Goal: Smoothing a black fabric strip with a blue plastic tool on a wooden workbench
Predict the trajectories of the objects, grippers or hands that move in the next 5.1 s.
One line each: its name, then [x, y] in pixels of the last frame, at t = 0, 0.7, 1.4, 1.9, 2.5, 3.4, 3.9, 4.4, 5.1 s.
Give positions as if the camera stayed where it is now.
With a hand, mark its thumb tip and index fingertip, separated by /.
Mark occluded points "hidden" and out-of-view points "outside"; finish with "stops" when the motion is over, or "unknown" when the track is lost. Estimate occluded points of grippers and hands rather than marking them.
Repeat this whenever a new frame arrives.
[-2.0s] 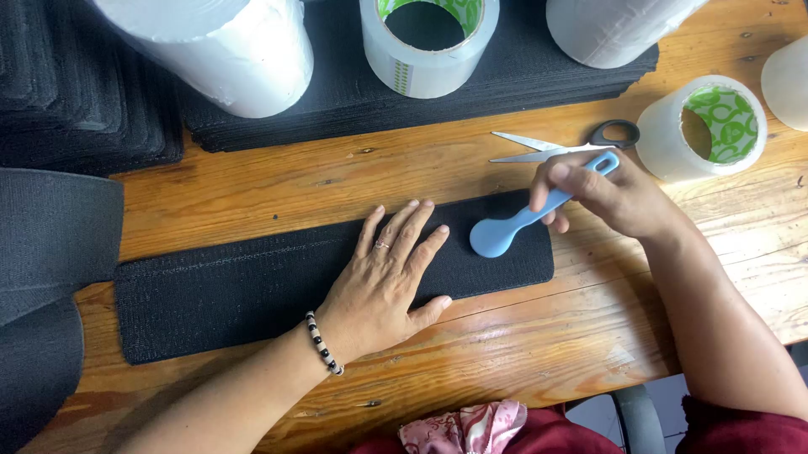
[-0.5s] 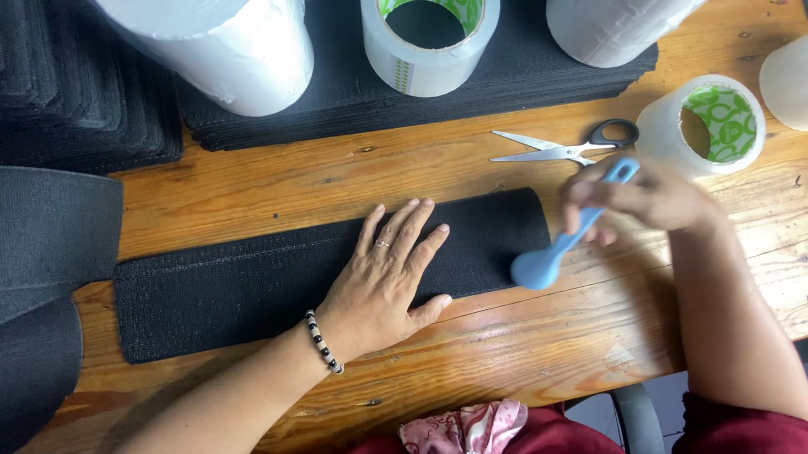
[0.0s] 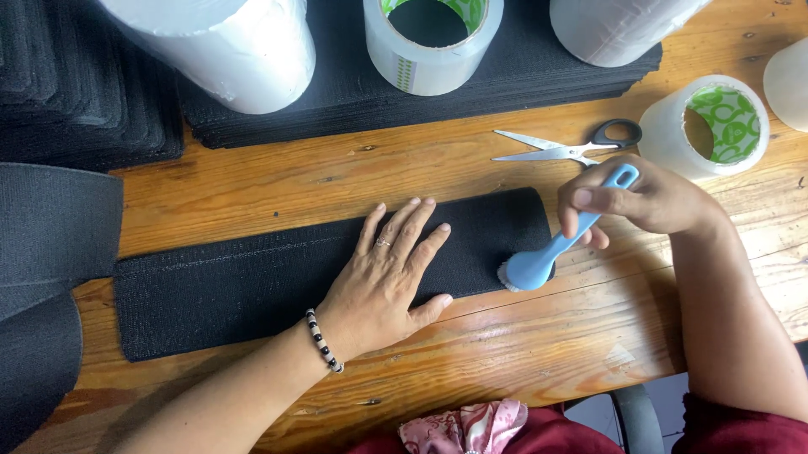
blue plastic brush: [563, 238] [539, 198] [527, 245] [524, 204] [516, 193] [590, 162] [578, 169] [567, 189] [563, 194]
right hand: [574, 199]/[573, 237] [563, 163]/[546, 195] [541, 210]/[539, 246] [553, 169]/[533, 202] [555, 159]/[529, 189] [626, 112]/[602, 149] [611, 124]/[587, 161] [593, 142]/[575, 183] [584, 146]/[570, 186]

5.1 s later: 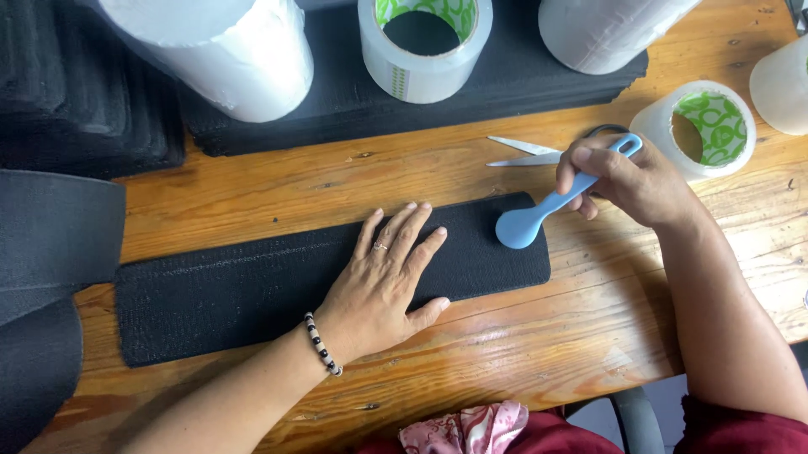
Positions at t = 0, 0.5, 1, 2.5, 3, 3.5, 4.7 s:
blue plastic brush: [557, 199] [555, 198] [555, 198] [548, 181] [578, 172] [559, 199] [572, 187]
right hand: [576, 152]/[564, 191] [575, 151]/[561, 191] [574, 151]/[559, 189] [578, 138]/[556, 174] [608, 121]/[584, 160] [579, 154]/[564, 193] [597, 147]/[580, 180]

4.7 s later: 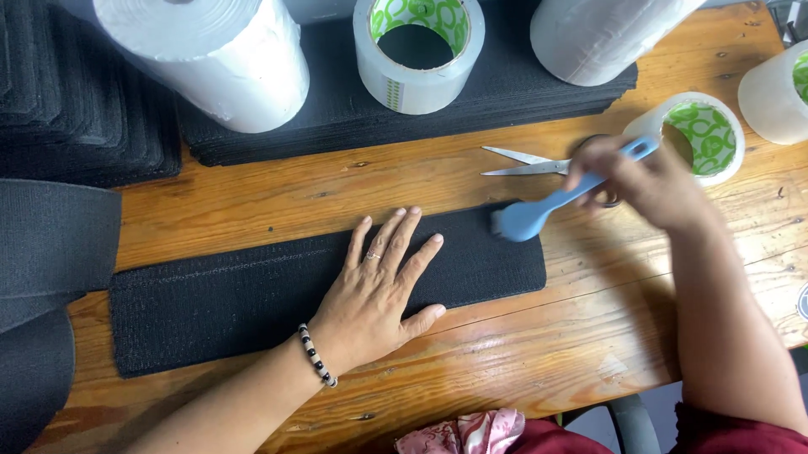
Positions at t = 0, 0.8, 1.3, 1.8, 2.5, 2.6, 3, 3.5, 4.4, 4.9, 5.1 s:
blue plastic brush: [564, 195] [569, 219] [567, 245] [557, 225] [520, 212] [540, 196] [523, 198] [529, 204] [537, 181] [528, 191] [506, 206]
left hand: [444, 310]/[440, 237] [444, 309]/[442, 236] [444, 308]/[441, 236] [444, 310]/[442, 237] [445, 310]/[442, 237] [445, 310]/[441, 237] [444, 309]/[442, 236] [444, 310]/[442, 237] [443, 309]/[442, 235] [427, 311]/[439, 238] [432, 310]/[429, 240]
right hand: [588, 156]/[572, 188] [579, 173]/[569, 210] [569, 208]/[565, 242] [569, 182]/[559, 217] [540, 177]/[523, 210] [566, 159]/[549, 188] [548, 166]/[528, 197] [546, 166]/[528, 199] [570, 145]/[547, 172] [558, 153]/[531, 185] [534, 177]/[509, 203]

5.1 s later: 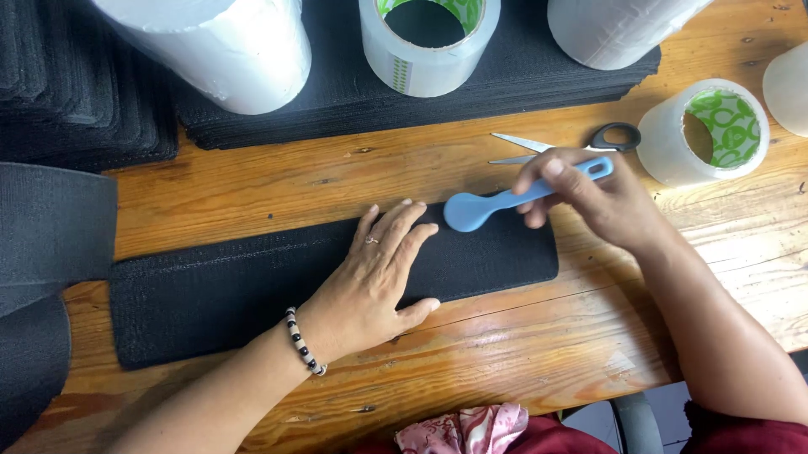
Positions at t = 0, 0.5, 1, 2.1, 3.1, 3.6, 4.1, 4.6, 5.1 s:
blue plastic brush: [515, 197] [517, 198] [523, 189] [575, 240] [567, 190] [581, 180] [581, 176] [593, 168] [587, 167]
black fabric strip: [332, 276] [344, 273] [344, 273] [344, 274] [345, 272] [344, 272] [350, 272] stops
left hand: [435, 303]/[434, 231] [446, 299]/[442, 230] [446, 300]/[444, 230] [445, 299]/[443, 230] [444, 300]/[443, 228] [445, 300]/[443, 227] [445, 302]/[446, 228] [442, 303]/[458, 236] [445, 303]/[456, 234]
right hand: [546, 166]/[518, 194] [543, 164]/[521, 193] [553, 158]/[528, 186] [582, 205]/[584, 243] [539, 199]/[526, 170] [541, 197]/[553, 196] [541, 196]/[559, 198] [559, 181]/[558, 182] [553, 184]/[557, 187]

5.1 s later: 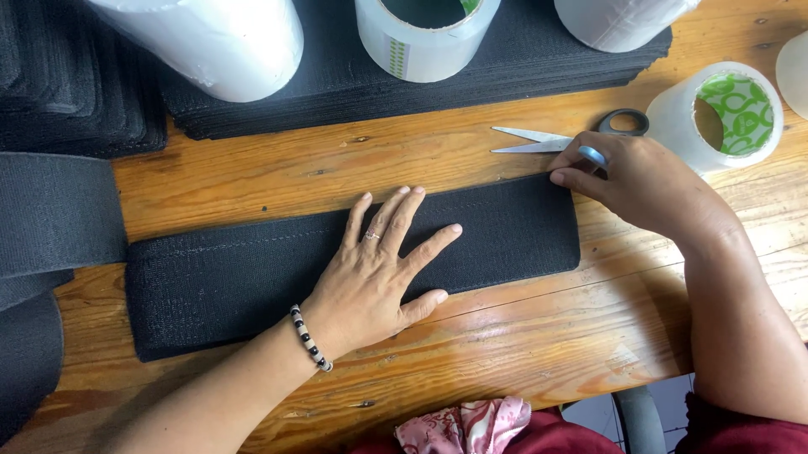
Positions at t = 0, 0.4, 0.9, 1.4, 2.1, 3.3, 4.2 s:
blue plastic brush: [593, 156] [588, 157] [708, 134] [533, 199] [576, 161] [587, 211] [605, 146]
right hand: [558, 174]/[561, 177] [554, 173]/[559, 173] [659, 139]/[626, 141] [561, 155]/[534, 186] [609, 108]/[580, 148] [588, 163]/[579, 202] [639, 95]/[611, 130]

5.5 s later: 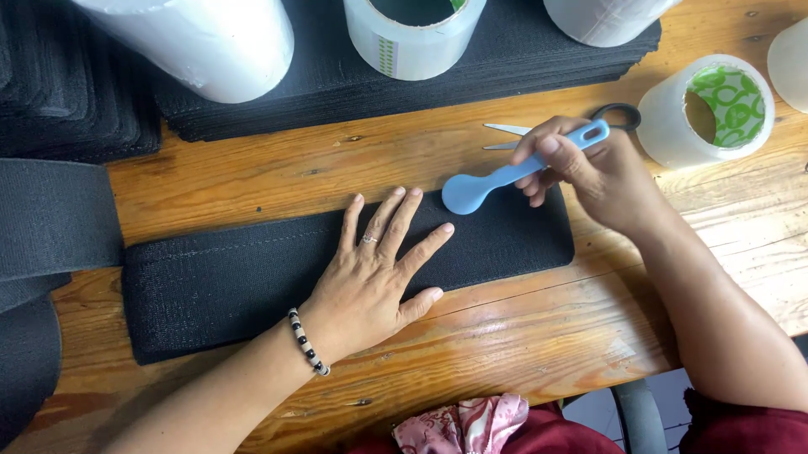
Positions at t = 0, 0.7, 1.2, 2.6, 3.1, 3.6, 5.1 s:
blue plastic brush: [515, 172] [503, 179] [511, 174] [579, 158] [576, 151] [587, 149] [579, 155]
left hand: [441, 294]/[452, 226] [439, 297]/[451, 226] [388, 307]/[400, 239] [386, 310]/[389, 235] [376, 312]/[383, 237] [373, 312]/[382, 238] [379, 307]/[384, 237]
right hand: [542, 141]/[517, 161] [527, 136]/[506, 169] [537, 129]/[516, 165] [550, 185]/[545, 171] [540, 189]/[551, 177] [554, 186]/[556, 164] [547, 181]/[557, 159]

